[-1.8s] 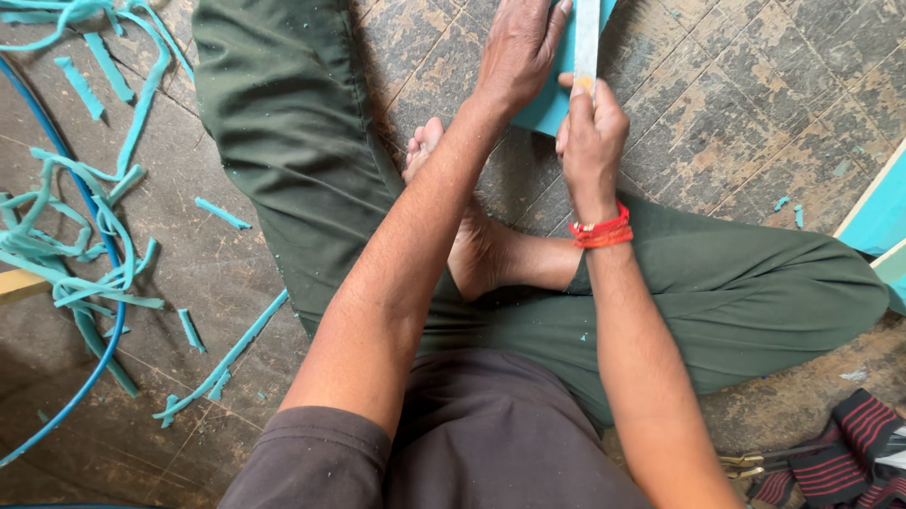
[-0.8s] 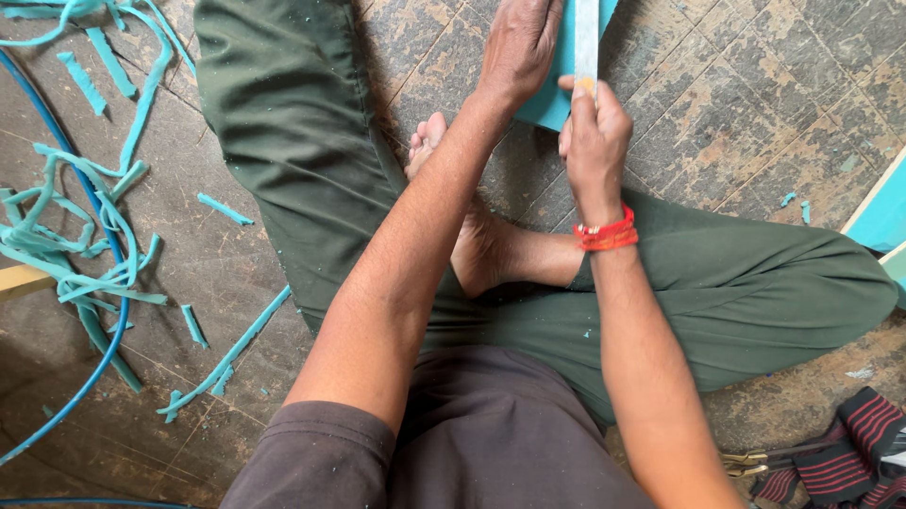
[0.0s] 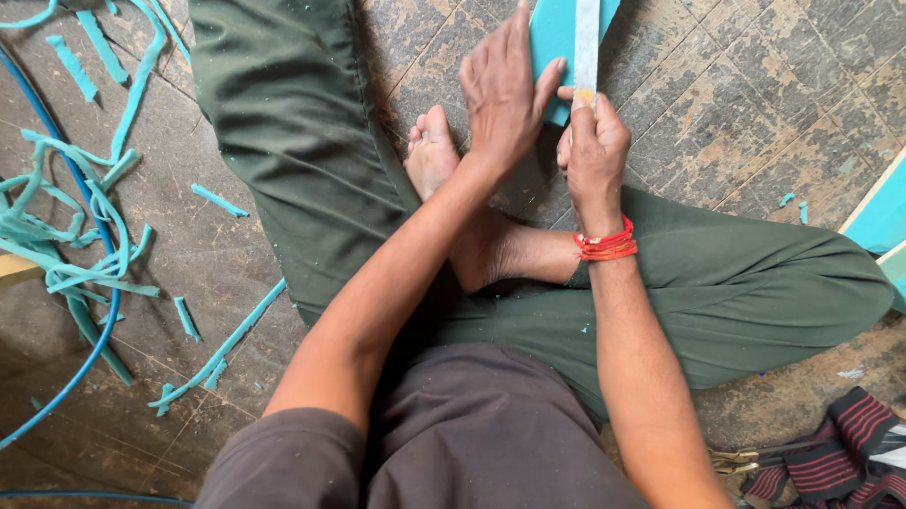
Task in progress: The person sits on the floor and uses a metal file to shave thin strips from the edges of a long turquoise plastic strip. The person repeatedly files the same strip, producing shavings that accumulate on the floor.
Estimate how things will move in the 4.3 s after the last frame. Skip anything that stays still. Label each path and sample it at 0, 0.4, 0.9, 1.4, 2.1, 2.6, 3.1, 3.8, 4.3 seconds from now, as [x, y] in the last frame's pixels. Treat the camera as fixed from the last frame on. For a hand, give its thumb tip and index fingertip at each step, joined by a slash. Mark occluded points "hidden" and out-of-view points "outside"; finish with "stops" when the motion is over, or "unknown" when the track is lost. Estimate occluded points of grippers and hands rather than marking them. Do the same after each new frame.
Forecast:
metal file with yellow handle: [586, 54] [594, 22] [583, 22] [576, 28] [568, 59] [568, 63] [573, 72] [566, 62] [559, 55]
long turquoise strip: [558, 35] [562, 1] outside [557, 14] [551, 35] [553, 36] [555, 37] [537, 26] [533, 23]
left hand: [557, 66]/[519, 8] [568, 17]/outside [559, 8]/outside [548, 1]/outside [541, 4]/outside unknown
right hand: [581, 97]/[558, 99] [588, 49]/[563, 48] [579, 52]/[556, 54] [571, 59]/[547, 63] [562, 99]/[540, 97] [562, 105]/[541, 105] [569, 121]/[546, 121] [563, 102]/[541, 105] [558, 94]/[536, 97]

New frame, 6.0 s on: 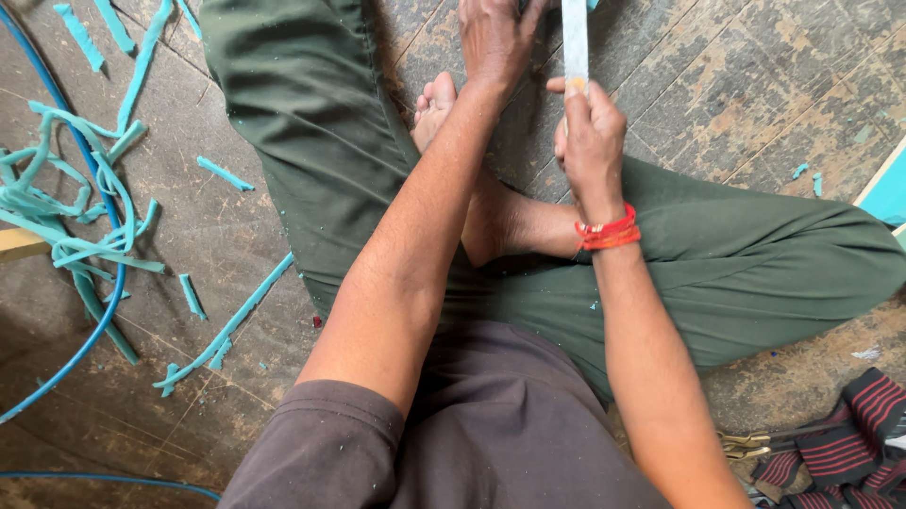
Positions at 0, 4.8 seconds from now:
metal file with yellow handle: [575, 45] [672, 124]
long turquoise strip: [592, 4] outside
right hand: [575, 89]/[551, 90] [643, 216]/[615, 194]

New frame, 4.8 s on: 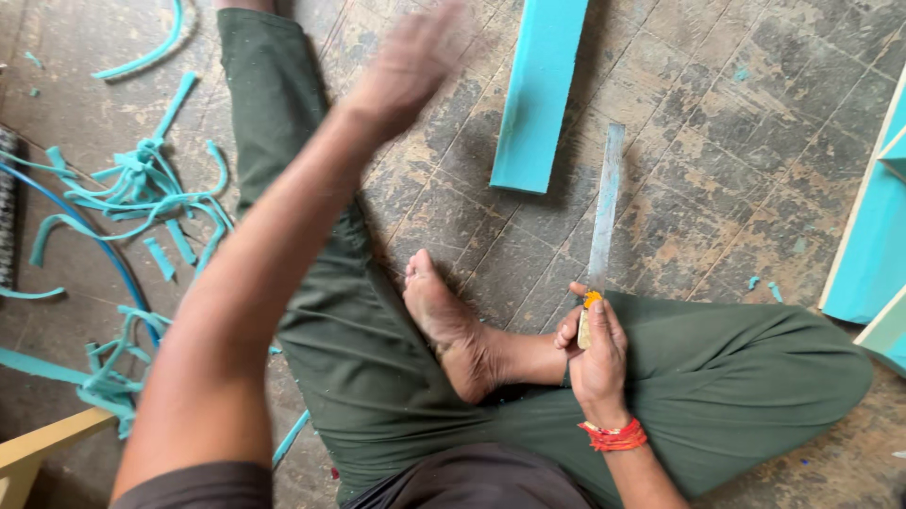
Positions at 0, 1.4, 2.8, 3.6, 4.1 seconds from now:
metal file with yellow handle: [603, 229] [673, 220] [553, 145] [534, 129] [529, 137]
long turquoise strip: [545, 64] hidden [545, 145] [564, 127] [560, 113]
right hand: [601, 308]/[575, 291] [639, 303]/[616, 280] [557, 169]/[562, 136] [530, 154]/[549, 111] [529, 161]/[548, 121]

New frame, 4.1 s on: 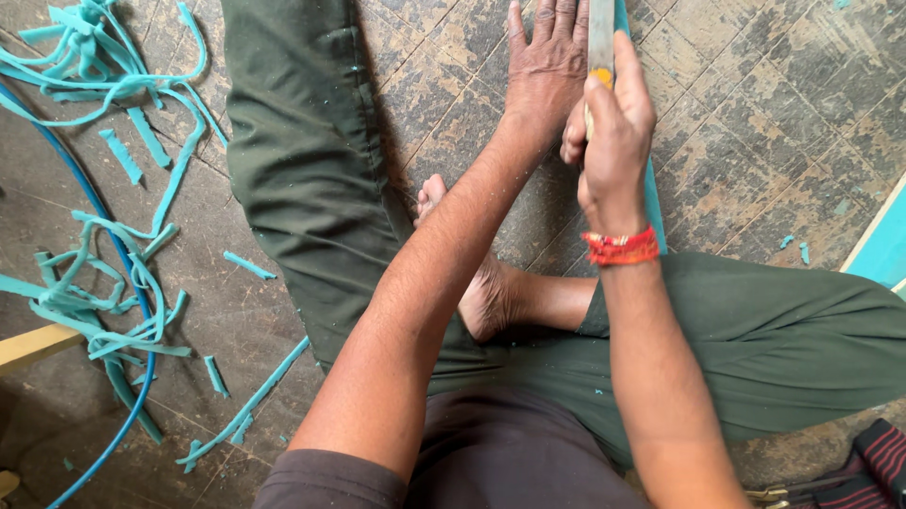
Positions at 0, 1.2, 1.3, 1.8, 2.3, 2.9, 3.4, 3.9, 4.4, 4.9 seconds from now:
metal file with yellow handle: [600, 42] [590, 49] [587, 48] [575, 59] [567, 60] [436, 95] [769, 97] [706, 30] [718, 52] outside
long turquoise strip: [623, 25] [624, 35] [620, 32] [616, 40] [615, 47] [621, 100] [611, 105] [610, 92] [621, 105] [607, 101]
left hand: [594, 58]/outside [587, 65]/[582, 10] [587, 68]/[582, 4] [615, 57]/outside [620, 61]/outside [625, 59]/outside [631, 204]/[589, 137] [594, 99]/[597, 29] [603, 123]/[586, 51] [618, 28]/outside
right hand: [598, 71]/[623, 24] [583, 91]/[603, 34] [584, 87]/[604, 32] [574, 103]/[593, 48] [562, 107]/[580, 47] [494, 189]/[495, 116] [688, 181]/[690, 157] [683, 72]/[672, 51] [686, 120]/[673, 93] outside

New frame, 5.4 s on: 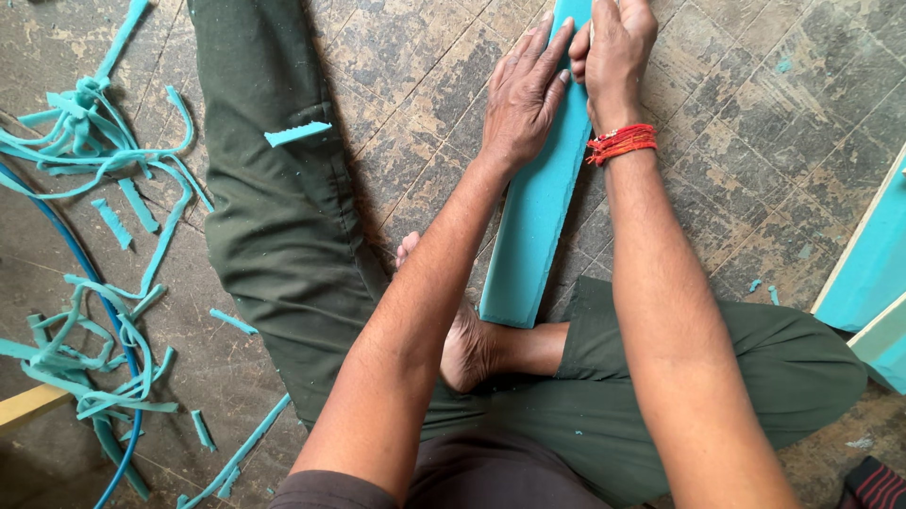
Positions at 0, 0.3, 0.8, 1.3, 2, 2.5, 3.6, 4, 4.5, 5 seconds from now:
metal file with yellow handle: [609, 13] [610, 10] [596, 38] [592, 55] [585, 73] [577, 98] [591, 105] [583, 132] [576, 131] [586, 104]
long turquoise strip: [561, 139] [561, 139] [550, 149] [547, 154] [539, 167] [536, 173] [553, 181] [553, 172] stops
left hand: [566, 77]/[564, 24] [565, 74]/[562, 20] [561, 70]/[545, 12] [560, 72]/[545, 18] [553, 67]/[544, 20] [551, 66]/[545, 41] [542, 171]/[528, 123] [544, 170]/[531, 124] [543, 158]/[529, 112] [544, 147]/[529, 101]
right hand: outside/[589, 6] [602, 9]/outside [592, 67]/[593, 30] [588, 91]/[589, 53] [582, 108]/[585, 70] [572, 143]/[575, 104] [589, 124]/[582, 96] [581, 167]/[574, 142] [574, 171]/[569, 144] [584, 114]/[576, 85]

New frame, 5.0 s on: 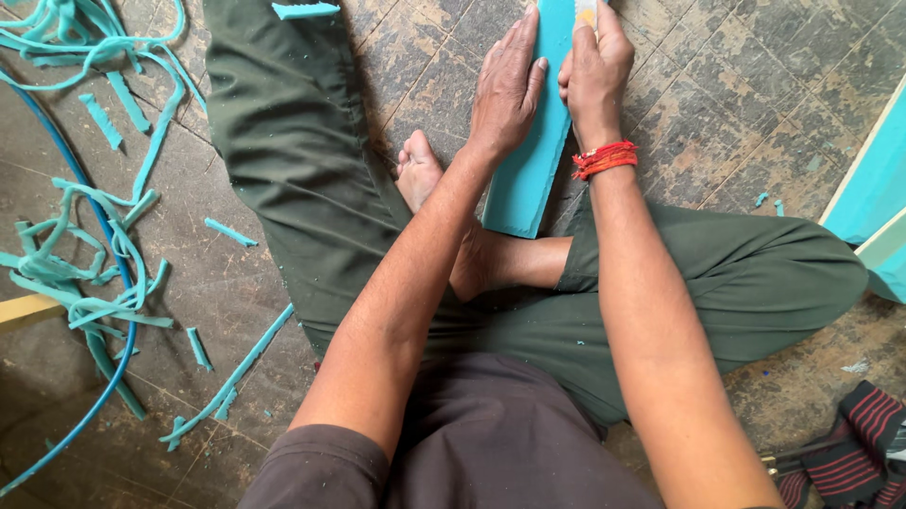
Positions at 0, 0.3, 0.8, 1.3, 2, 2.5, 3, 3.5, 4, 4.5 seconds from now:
metal file with yellow handle: [586, 13] [576, 33] [580, 33] [582, 4] outside outside outside outside [567, 8] [562, 27]
long turquoise strip: [551, 85] [547, 81] [551, 76] [558, 39] [546, 5] [544, 8] [545, 13] [547, 18] [544, 22] [542, 36]
left hand: [541, 63]/[528, 8] [541, 59]/[526, 6] [546, 94]/[524, 35] [571, 96]/outside [560, 81]/outside [538, 46]/outside [537, 40]/outside [536, 41]/outside [534, 42]/outside [534, 40]/outside
right hand: [583, 22]/outside [574, 60]/[561, 38] [579, 66]/[572, 45] outside outside outside outside [570, 11]/outside [562, 30]/[557, 4] [556, 55]/[554, 29]

